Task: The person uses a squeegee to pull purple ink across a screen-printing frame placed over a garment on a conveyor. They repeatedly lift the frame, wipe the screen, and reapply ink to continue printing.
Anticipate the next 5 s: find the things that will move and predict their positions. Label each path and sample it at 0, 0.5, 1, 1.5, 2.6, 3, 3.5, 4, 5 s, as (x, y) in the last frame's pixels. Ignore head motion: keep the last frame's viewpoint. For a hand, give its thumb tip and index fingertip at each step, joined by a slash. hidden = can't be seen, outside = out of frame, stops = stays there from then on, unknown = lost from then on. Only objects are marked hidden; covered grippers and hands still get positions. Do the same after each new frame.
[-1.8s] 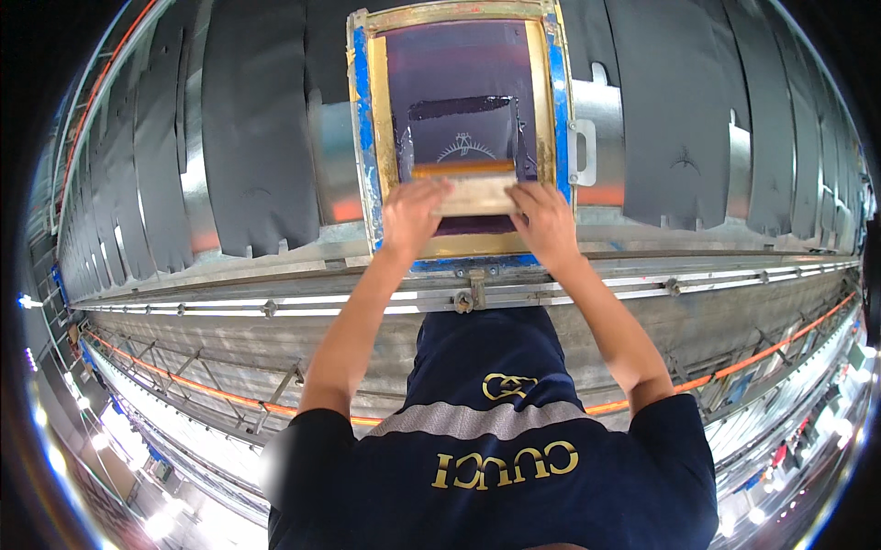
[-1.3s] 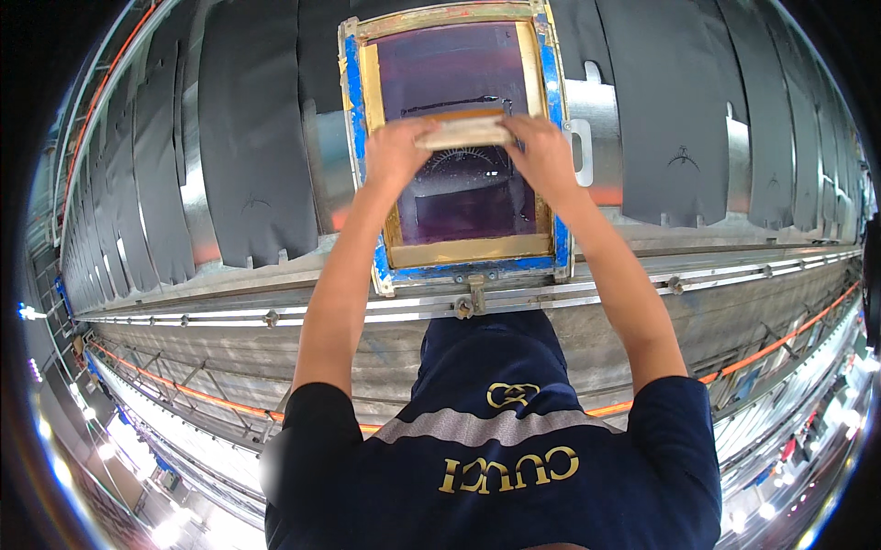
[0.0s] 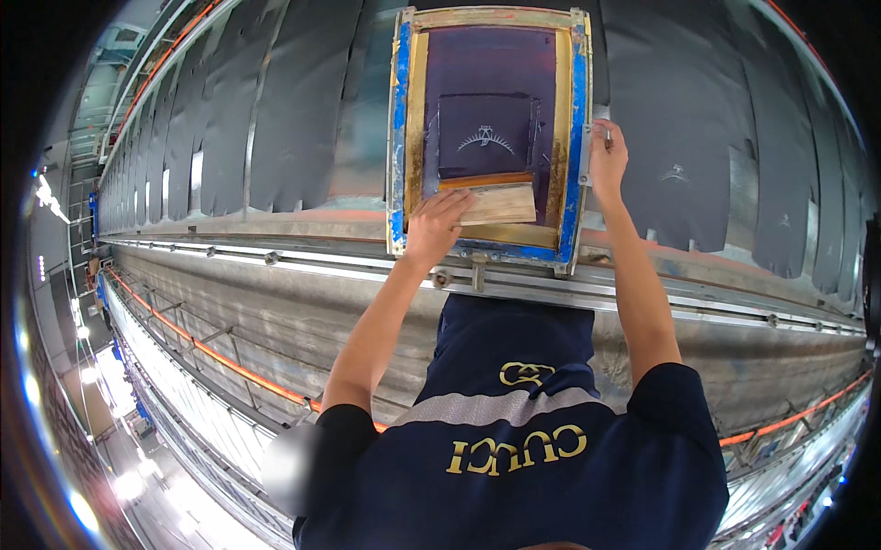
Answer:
screen-printing frame with blue tape: (489, 133) (468, 142) (469, 140) (469, 140) (430, 131) (310, 146) (305, 154) stops
wooden squeegee with orange blade: (489, 201) (458, 247) (472, 116) (468, 126) (428, 198) (308, 201) (297, 225) (300, 146) (301, 192)
left hand: (454, 222)/(472, 198) (427, 254)/(443, 236) (437, 129)/(451, 113) (431, 140)/(448, 123) (398, 218)/(407, 193) (291, 216)/(293, 198) (282, 232)/(285, 217) (285, 154)/(291, 145) (285, 206)/(288, 192)
right hand: (595, 125)/(595, 121) (570, 131)/(573, 127) (505, 130)/(502, 110) (504, 141)/(499, 126) (529, 96)/(543, 103) (377, 118)/(391, 118) (369, 127)/(382, 122) (322, 156)/(317, 139) (344, 170)/(351, 151)

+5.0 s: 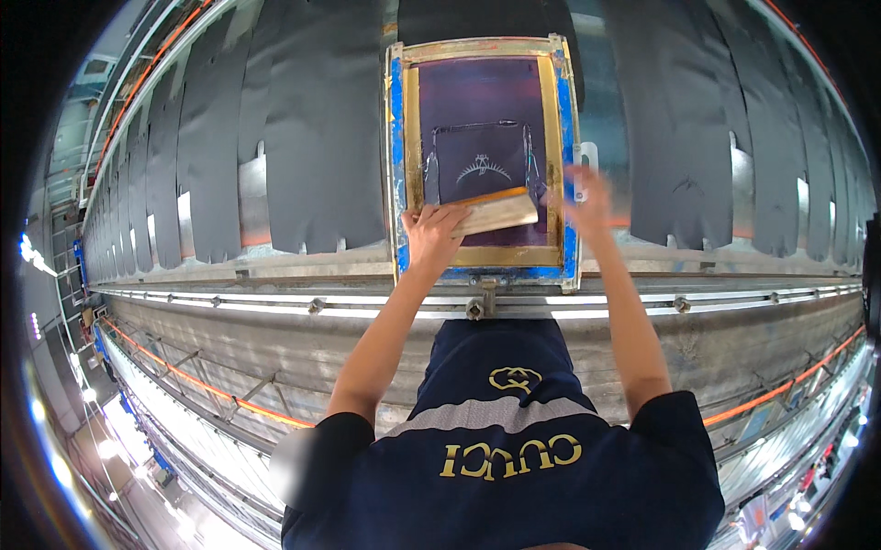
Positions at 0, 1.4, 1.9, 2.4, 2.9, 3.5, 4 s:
screen-printing frame with blue tape: (483, 159) (332, 179) (332, 175) (332, 175) (332, 175) (271, 183) (230, 199)
wooden squeegee with orange blade: (487, 212) (333, 245) (334, 193) (333, 158) (340, 229) (272, 243) (234, 247)
left hand: (457, 231)/(467, 211) (316, 251)/(322, 237) (315, 202)/(320, 191) (313, 166)/(318, 157) (318, 240)/(323, 225) (263, 260)/(258, 241) (222, 266)/(220, 250)
right hand: (561, 190)/(571, 169) (409, 151)/(419, 141) (362, 207)/(353, 187) (358, 164)/(352, 146) (403, 172)/(419, 152) (329, 140)/(336, 136) (262, 177)/(267, 173)

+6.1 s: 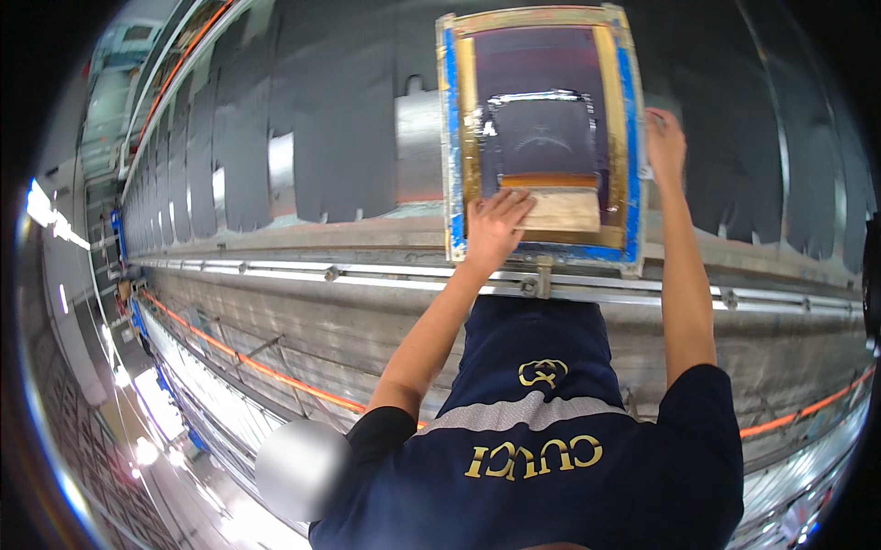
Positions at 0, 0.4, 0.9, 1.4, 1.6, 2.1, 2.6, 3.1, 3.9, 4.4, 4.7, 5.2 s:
screen-printing frame with blue tape: (541, 132) (405, 137) (360, 151) (352, 152) (352, 152) (352, 152) (352, 152) (332, 155) (260, 180) (249, 182) stops
wooden squeegee with orange blade: (549, 206) (412, 210) (353, 228) (348, 144) (353, 157) (350, 132) (355, 203) (333, 213) (261, 242) (255, 175) (254, 205) (261, 208)
left hand: (518, 223)/(530, 200) (391, 233)/(394, 206) (340, 248)/(338, 225) (327, 160)/(332, 145) (334, 172)/(339, 156) (330, 149)/(335, 134) (336, 215)/(341, 198) (318, 230)/(318, 210) (254, 251)/(252, 237) (246, 184)/(248, 174) (247, 209)/(248, 199) (254, 214)/(257, 204)
right hand: (648, 114)/(650, 110) (508, 103)/(511, 100) (441, 122)/(445, 115) (369, 153)/(368, 131) (384, 167)/(373, 148) (378, 141)/(369, 123) (397, 171)/(407, 149) (399, 112)/(405, 108) (295, 157)/(301, 153) (269, 181)/(263, 167) (267, 208)/(258, 195) (271, 216)/(267, 204)

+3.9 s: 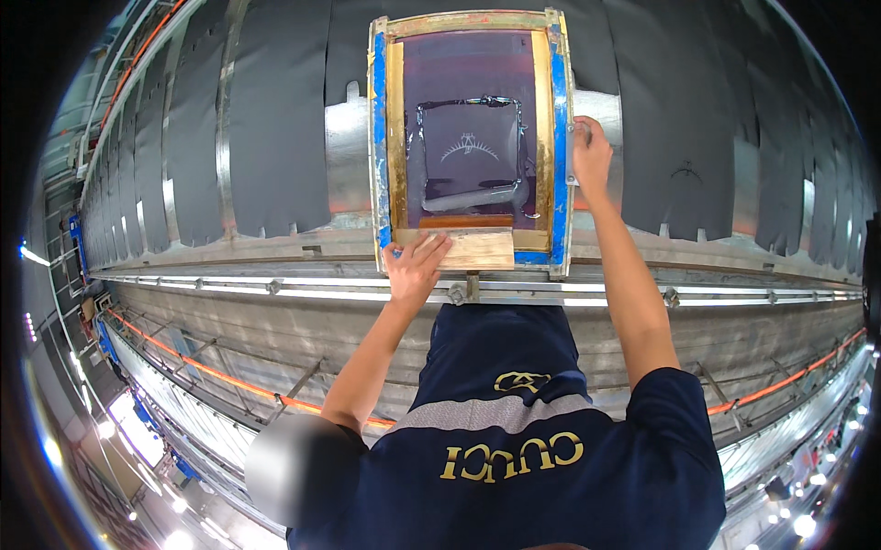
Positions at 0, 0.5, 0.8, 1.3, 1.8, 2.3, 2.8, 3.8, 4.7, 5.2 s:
screen-printing frame with blue tape: (471, 139) (468, 136) (468, 136) (468, 136) (462, 140) (306, 157) (283, 169) (280, 168) (284, 166) (277, 164)
wooden squeegee with orange blade: (467, 245) (474, 127) (473, 179) (473, 186) (471, 204) (324, 221) (295, 251) (278, 155) (292, 223) (286, 218)
left hand: (433, 260)/(451, 236) (433, 138)/(449, 121) (432, 184)/(448, 165) (435, 194)/(451, 178) (441, 220)/(455, 197) (309, 241)/(309, 221) (280, 260)/(281, 245) (265, 169)/(266, 157) (281, 240)/(280, 221) (277, 239)/(275, 220)
right hand: (578, 125)/(576, 122) (514, 145)/(506, 119) (518, 190)/(508, 164) (517, 204)/(511, 183) (580, 111)/(582, 106) (404, 116)/(409, 110) (363, 133)/(373, 128) (305, 162)/(295, 145) (369, 118)/(374, 110) (359, 126)/(363, 121)

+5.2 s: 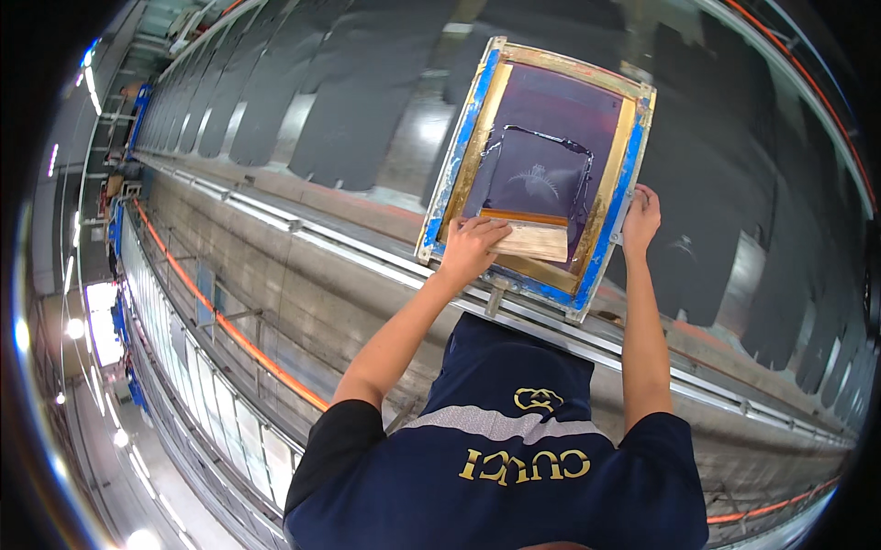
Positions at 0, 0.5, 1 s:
wooden squeegee with orange blade: (523, 236) (511, 262) (538, 183)
left hand: (492, 252)/(508, 230) (480, 268)/(500, 250) (507, 184)/(522, 174)
right hand: (639, 193)/(638, 189) (633, 204)/(637, 201) (563, 211)/(564, 191)

